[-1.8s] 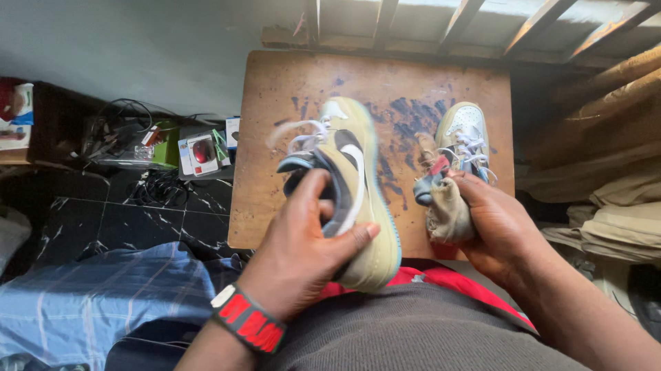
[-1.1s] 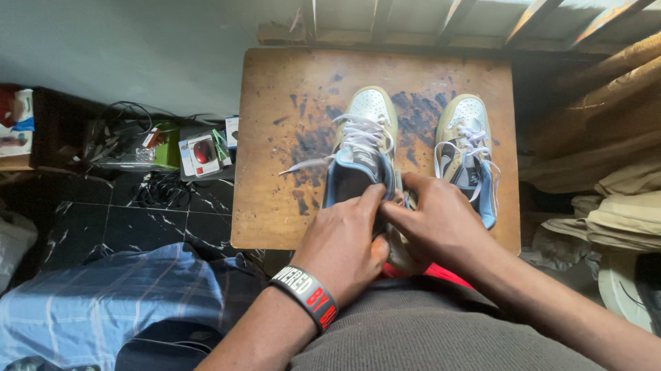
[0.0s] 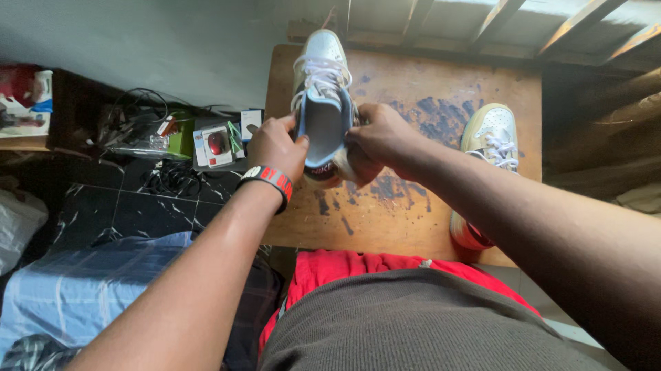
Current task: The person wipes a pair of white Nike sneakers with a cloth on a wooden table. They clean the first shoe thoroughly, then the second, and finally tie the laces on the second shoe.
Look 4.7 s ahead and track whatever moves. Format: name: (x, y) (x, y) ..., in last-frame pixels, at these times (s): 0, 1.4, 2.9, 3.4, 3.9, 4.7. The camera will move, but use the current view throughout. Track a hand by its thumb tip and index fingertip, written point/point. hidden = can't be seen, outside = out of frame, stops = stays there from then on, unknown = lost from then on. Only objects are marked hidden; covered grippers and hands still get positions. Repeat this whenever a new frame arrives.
white and beige Nike sneaker: (323, 103) (326, 125) stops
white and beige Nike sneaker: (487, 167) (487, 167) (426, 205) (427, 201) (426, 197) (434, 166)
crumpled beige cloth: (356, 165) (527, 176) hidden (457, 260) (449, 270) (436, 276)
left hand: (307, 138)/(301, 117) (329, 207)/(330, 190) (409, 246)/(386, 214) (419, 217)/(415, 231) (414, 201)/(417, 206) (402, 130)/(412, 120)
right hand: (350, 134)/(350, 132) (541, 139)/(526, 148) (438, 234)/(446, 208) (445, 220)/(462, 203) (442, 224)/(447, 219) (446, 223)/(431, 222)

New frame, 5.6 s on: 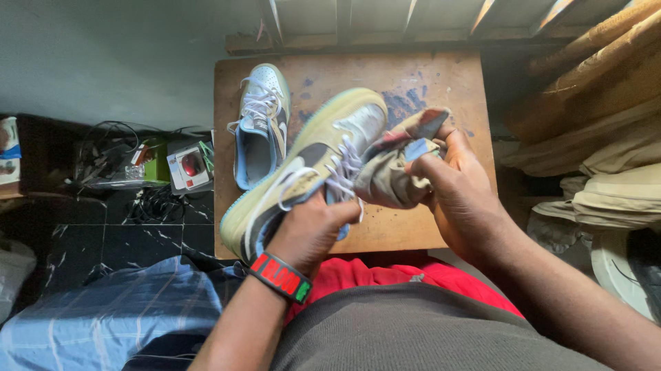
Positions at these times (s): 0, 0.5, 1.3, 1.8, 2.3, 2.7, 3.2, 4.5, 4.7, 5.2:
white and beige Nike sneaker: (308, 173) (305, 199) (310, 211) (317, 216) (318, 218) (315, 213) (311, 216) (300, 215) stops
crumpled beige cloth: (398, 165) (404, 162) (391, 171) (404, 163) (402, 177) (405, 177) (415, 179) (409, 170) (402, 175) (386, 181)
left hand: (353, 212)/(348, 181) (357, 267)/(362, 266) (365, 272)/(363, 270) (372, 269)/(367, 269) (373, 270)/(366, 273) (369, 271)/(361, 277) (353, 280)/(355, 276) (348, 285)/(349, 282) (352, 285)/(353, 278) (360, 257)/(352, 222)
right hand: (415, 164)/(411, 129) (406, 160)/(407, 136) (389, 174)/(388, 151) (396, 158)/(393, 134) (396, 175)/(393, 152) (400, 173)/(395, 150) (407, 166)/(406, 146) (405, 151)/(412, 138) (403, 161)/(404, 147) (389, 173)/(393, 157)

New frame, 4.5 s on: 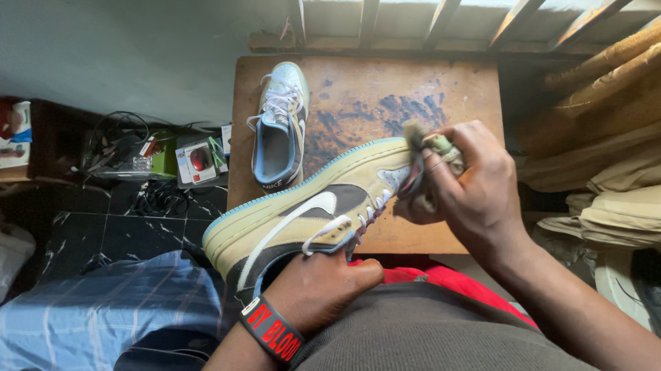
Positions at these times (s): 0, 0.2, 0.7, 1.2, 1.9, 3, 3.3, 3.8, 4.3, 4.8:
white and beige Nike sneaker: (313, 211) (312, 211) (318, 212) (334, 202) (373, 192) (374, 185) (367, 188) (370, 189) (369, 190) (364, 189)
crumpled beige cloth: (427, 173) (420, 177) (404, 183) (402, 180) (447, 156) (410, 186) (402, 199) (413, 169) (435, 120) (405, 153)
left hand: (357, 284)/(359, 281) (362, 284)/(363, 278) (376, 256)/(367, 221) (376, 240)/(374, 229) (388, 198)/(402, 176) (319, 120)/(391, 128) (319, 122)/(386, 126) (319, 125)/(387, 129) (315, 129)/(381, 130) (307, 133)/(360, 125)
right hand: (425, 154)/(432, 142) (422, 163)/(424, 150) (408, 174)/(413, 159) (404, 184)/(407, 165) (450, 148)/(455, 136) (413, 184)/(412, 162) (407, 192)/(406, 170) (426, 159)/(427, 139) (440, 99)/(438, 92) (405, 142)/(404, 124)

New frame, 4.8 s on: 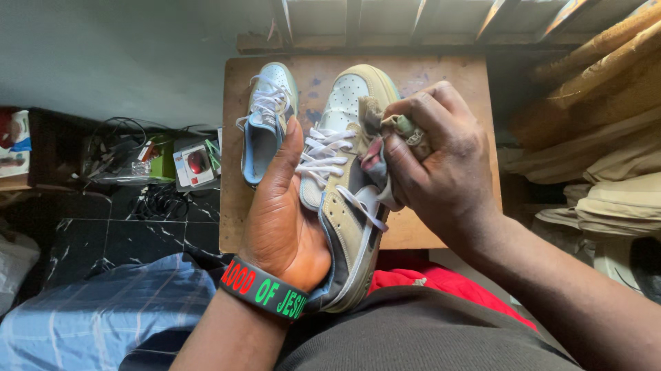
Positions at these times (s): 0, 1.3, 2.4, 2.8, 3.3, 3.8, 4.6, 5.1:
white and beige Nike sneaker: (350, 183) (337, 184) (333, 175) (343, 176) (342, 181) (346, 181) (364, 175) (358, 203)
crumpled beige cloth: (390, 146) (363, 194) (352, 216) (354, 201) (390, 187) (400, 181) (414, 180) (386, 178)
left hand: (290, 129)/(345, 120) (324, 169)/(336, 157) (304, 140)/(326, 130) (310, 148)/(335, 141) (289, 133)/(329, 122) (267, 135)/(319, 118) (361, 161)/(385, 172) (339, 167)/(367, 177)
right hand: (390, 135)/(389, 117) (367, 193)/(366, 165) (358, 213)/(350, 189) (356, 203)/(350, 179) (392, 178)/(390, 154) (396, 169)/(399, 151) (418, 168)/(390, 168) (375, 202)/(380, 178)

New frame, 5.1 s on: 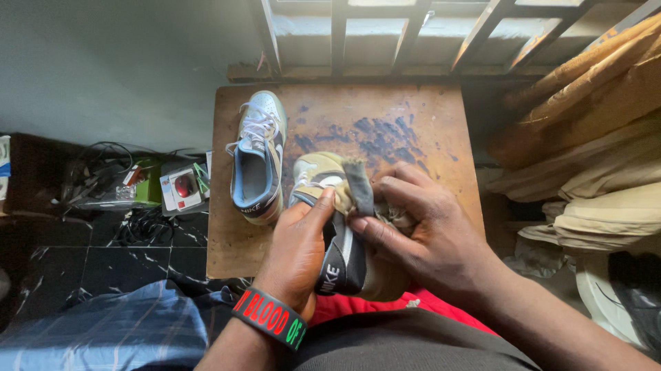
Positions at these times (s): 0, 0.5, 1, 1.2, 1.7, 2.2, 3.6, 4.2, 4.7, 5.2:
white and beige Nike sneaker: (346, 225) (348, 236) (359, 239) (352, 233) (346, 222) (353, 223) (361, 168) (342, 180) (323, 215) (320, 206)
crumpled beige cloth: (372, 201) (363, 204) (376, 201) (374, 209) (377, 212) (388, 201) (453, 184) (418, 204) (383, 218) (413, 151)
left hand: (327, 190)/(353, 199) (334, 191)/(358, 202) (344, 190)/(365, 203) (342, 184)/(362, 199) (360, 176)/(372, 179) (352, 177)/(372, 172) (317, 149)/(347, 136) (303, 159)/(328, 141) (300, 177)/(326, 179) (344, 221)/(325, 211)
right hand: (362, 224)/(366, 200) (361, 232)/(364, 205) (367, 224)/(384, 213) (368, 238)/(383, 221) (367, 243)/(381, 224) (369, 227)/(377, 205) (405, 197)/(423, 181) (387, 218)/(414, 186) (383, 229)/(384, 205) (415, 156)/(421, 139)

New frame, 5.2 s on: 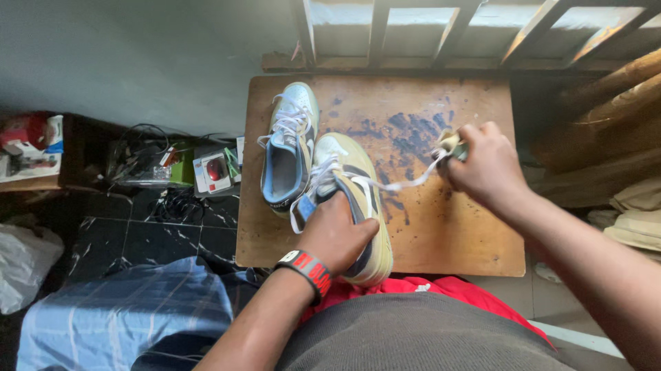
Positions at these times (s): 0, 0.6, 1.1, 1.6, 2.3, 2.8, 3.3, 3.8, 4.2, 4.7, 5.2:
white and beige Nike sneaker: (349, 201) (352, 194) (355, 195) (369, 202) (377, 207) stops
crumpled beige cloth: (450, 150) (472, 137) stops
left hand: (372, 218)/(353, 206) (376, 234)/(358, 219) (380, 235)/(361, 219) (400, 255)/(389, 239) (375, 235)/(366, 232) (364, 231)/(353, 225) (333, 227)/(335, 222) (374, 218)/(355, 213) (364, 219)/(353, 217) stops
right hand: (452, 156)/(460, 138) (490, 115)/(490, 114) (498, 109)/(512, 104) (380, 214)/(390, 195) (396, 218)/(405, 204) (395, 218)/(401, 202) (402, 213)/(405, 197) (385, 210)/(384, 201) (420, 177)/(429, 179) (383, 207)/(385, 200) (392, 195)/(394, 168)

